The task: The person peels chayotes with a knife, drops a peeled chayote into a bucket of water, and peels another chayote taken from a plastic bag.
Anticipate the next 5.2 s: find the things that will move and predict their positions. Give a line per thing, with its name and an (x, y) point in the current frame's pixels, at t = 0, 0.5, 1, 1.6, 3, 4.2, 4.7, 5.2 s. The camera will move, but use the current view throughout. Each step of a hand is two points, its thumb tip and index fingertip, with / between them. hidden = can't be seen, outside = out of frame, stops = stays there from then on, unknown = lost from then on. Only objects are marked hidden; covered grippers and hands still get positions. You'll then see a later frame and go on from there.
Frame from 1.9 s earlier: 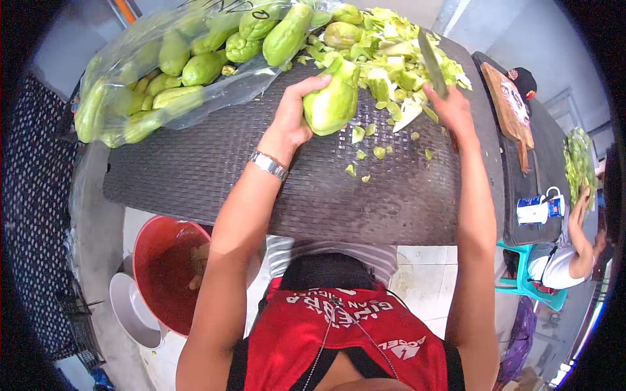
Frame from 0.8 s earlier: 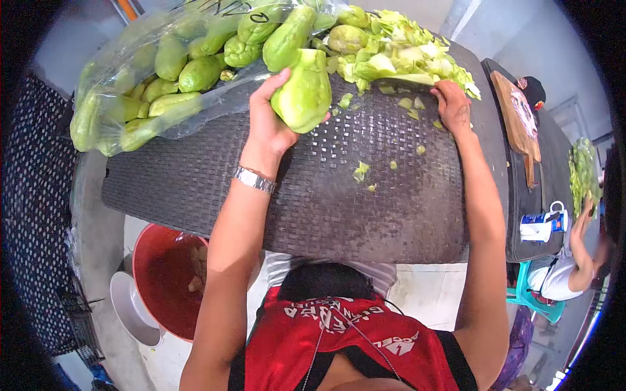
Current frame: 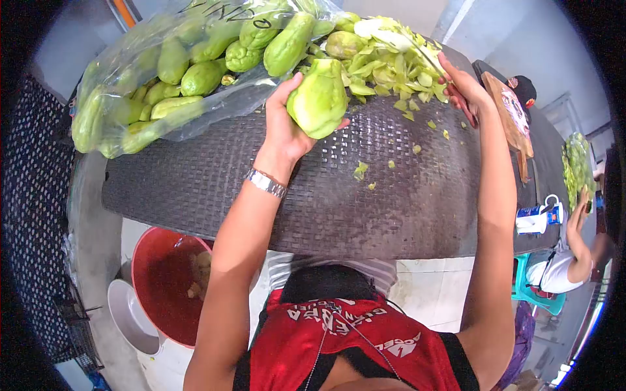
partly peeled chayote: (319, 100) (342, 121) (346, 114) (353, 117) (348, 121) (344, 118) (353, 112) (349, 115)
kitchen knife: (426, 59) (350, 114) (332, 152) (334, 147) (382, 104) hidden (338, 135) (366, 126)
pile of chayote peels: (396, 61) (403, 71) stops
left hand: (301, 74)/(331, 75) (320, 91)/(343, 89) (322, 85)/(358, 96) (338, 93)/(356, 94) (324, 92)/(352, 88) (327, 89)/(351, 94) (333, 93)/(357, 98) (335, 90)/(359, 95)
right hand: (440, 55)/(442, 84) (365, 154)/(389, 138) (354, 181)/(383, 149) (353, 173)/(386, 154) (397, 127)/(411, 133) (403, 126)/(409, 136) (356, 161)/(384, 146) (383, 147)/(404, 133)

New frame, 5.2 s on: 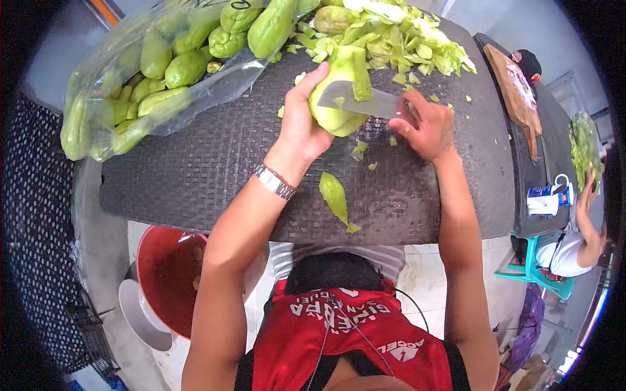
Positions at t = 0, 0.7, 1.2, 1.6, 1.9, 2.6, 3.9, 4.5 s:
partly peeled chayote: (340, 90) (342, 100) (347, 108) (348, 104) (340, 96) (351, 85) (342, 97) (344, 77)
kitchen knife: (362, 101) (374, 90) (381, 84) (383, 68) (410, 47) (336, 107) (372, 66) (341, 105)
left hand: (322, 63)/(351, 67) (328, 68)/(349, 72) (329, 72)/(359, 77) (328, 68)/(364, 75) (317, 68)/(344, 68) (322, 75)/(351, 77) (316, 69)/(350, 73) (317, 69)/(344, 71)
right hand: (382, 123)/(404, 107) (391, 114)/(410, 106) (397, 104)/(416, 101) (399, 86)/(415, 95) (423, 80)/(433, 95) (361, 134)/(387, 116) (385, 103)/(402, 105) (367, 134)/(398, 122)

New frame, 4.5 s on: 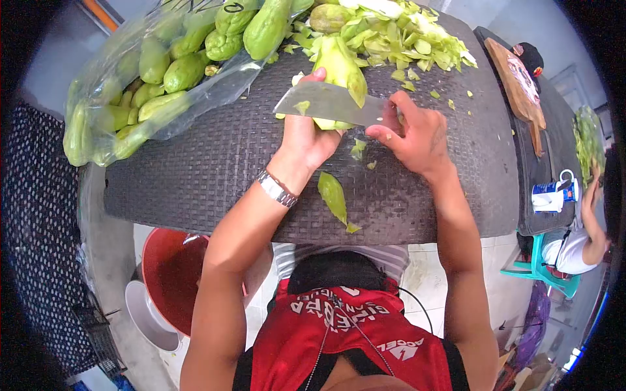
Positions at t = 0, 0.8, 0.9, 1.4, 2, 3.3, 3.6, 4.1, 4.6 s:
partly peeled chayote: (338, 76) (356, 109) (352, 95) (362, 107) (347, 93) (339, 86) (339, 89) (343, 101) (355, 115)
kitchen knife: (335, 105) (361, 76) (349, 97) (358, 100) (401, 53) (329, 112) (337, 116) (346, 106) (367, 67)
left hand: (310, 69)/(339, 70) (332, 80)/(368, 81) (318, 81)/(354, 80) (334, 87)/(369, 90) (318, 67)/(362, 71) (314, 67)/(344, 68) (311, 62)/(346, 65) (316, 71)/(349, 70) (331, 69)/(370, 74)
right hand: (363, 134)/(395, 119) (385, 114)/(400, 106) (376, 126)/(392, 112) (387, 126)/(403, 109) (414, 81)/(431, 100) (360, 140)/(385, 118) (366, 143)/(390, 123) (376, 128)/(395, 115) (389, 99)/(406, 105)

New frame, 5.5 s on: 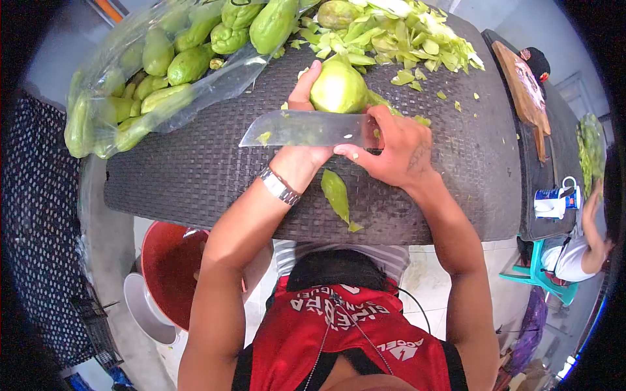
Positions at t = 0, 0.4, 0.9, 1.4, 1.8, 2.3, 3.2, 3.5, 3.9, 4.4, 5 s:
partly peeled chayote: (338, 88) (339, 88) (349, 108) (344, 84) (345, 83) (351, 82) (355, 99) (358, 108) (363, 111) (359, 96) (365, 104)
kitchen knife: (315, 129) (318, 127) (364, 78) (315, 123) (342, 101) (355, 106) (350, 94) (375, 74) (370, 83) (409, 49) (402, 60)
left hand: (310, 65)/(348, 70) (313, 66)/(355, 74) (322, 72)/(354, 67) (310, 65)/(351, 69) (314, 63)/(344, 64) (323, 64)/(354, 66) (322, 73)/(348, 71) (339, 75)/(366, 81) (338, 83)/(364, 84) (341, 74)/(372, 72) (367, 92)/(377, 75)
right hand: (343, 153)/(371, 118) (343, 147)/(374, 116) (381, 120)/(409, 109) (347, 147)/(380, 120) (370, 133)/(400, 117) (387, 134)/(409, 116) (383, 124)/(401, 118) (401, 106)/(415, 104) (396, 114)/(410, 107) (428, 87)/(437, 97) (419, 96)/(428, 99)

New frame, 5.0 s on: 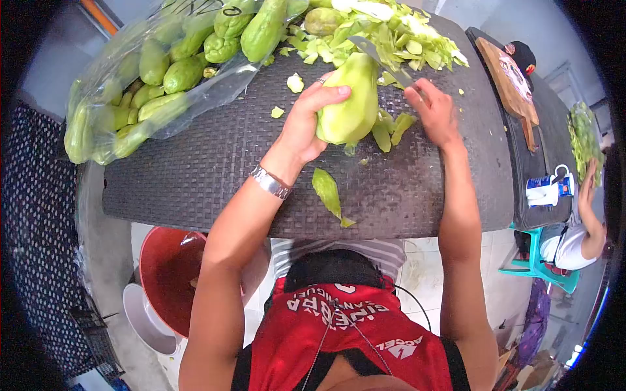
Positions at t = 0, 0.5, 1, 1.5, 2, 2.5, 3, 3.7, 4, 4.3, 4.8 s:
partly peeled chayote: (348, 102) (340, 102) (327, 96) (331, 91) (337, 93) (340, 98) (348, 102) (351, 108) (349, 105) (330, 91) (330, 81)
kitchen knife: (384, 61) (378, 74) (384, 61) (317, 113) (331, 97) (330, 100) (389, 61) (352, 86) (378, 80) (390, 55) (318, 103)
left hand: (349, 90)/(359, 75) (330, 75)/(353, 78) (303, 64)/(332, 64) (310, 72)/(338, 74) (308, 73)/(338, 69) (308, 78)/(332, 78) (326, 81)/(359, 80) (343, 95)/(354, 81) (338, 87)/(357, 83) (309, 66)/(334, 66) (308, 69)/(331, 71)
right hand: (401, 93)/(411, 96) (387, 95)/(405, 103) (393, 86)/(408, 100) (342, 140)/(369, 119) (367, 116)/(387, 105) (358, 127)/(377, 113) (401, 88)/(418, 97) (382, 108)/(394, 105) (393, 98)/(407, 98) (407, 83)/(422, 98) (348, 130)/(374, 115)

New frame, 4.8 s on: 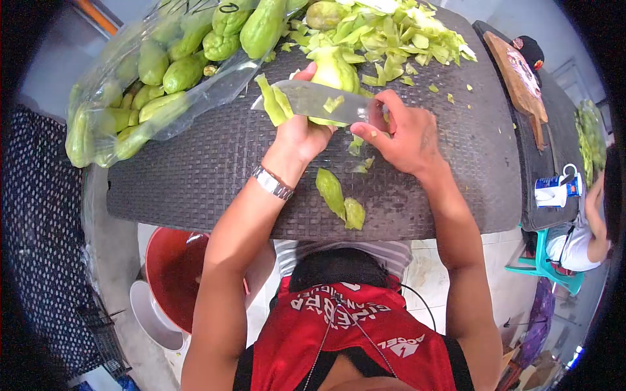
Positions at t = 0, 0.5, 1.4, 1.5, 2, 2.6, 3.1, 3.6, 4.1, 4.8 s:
partly peeled chayote: (333, 78) (335, 88) (335, 89) (331, 87) (338, 97) (341, 99) (331, 90) stops
kitchen knife: (321, 102) (339, 95) (382, 66) (398, 59) (334, 66) (387, 93) (306, 133) (307, 139) (307, 140) (315, 132)
left hand: (309, 66)/(334, 67) (296, 70)/(324, 62) (307, 63)/(349, 65) (302, 62)/(345, 62) (304, 66)/(348, 66) (312, 70)/(349, 71) (304, 64)/(335, 68) (311, 67)/(339, 72) (308, 65)/(335, 69) (308, 68)/(333, 68)
right hand: (352, 130)/(379, 113) (375, 121)/(398, 108) (400, 86)/(416, 96) (414, 80)/(430, 96) (343, 130)/(364, 92) (378, 97)/(382, 84) (332, 156)/(371, 128) (334, 160)/(371, 128) (336, 161)/(369, 127) (348, 148)/(378, 116)

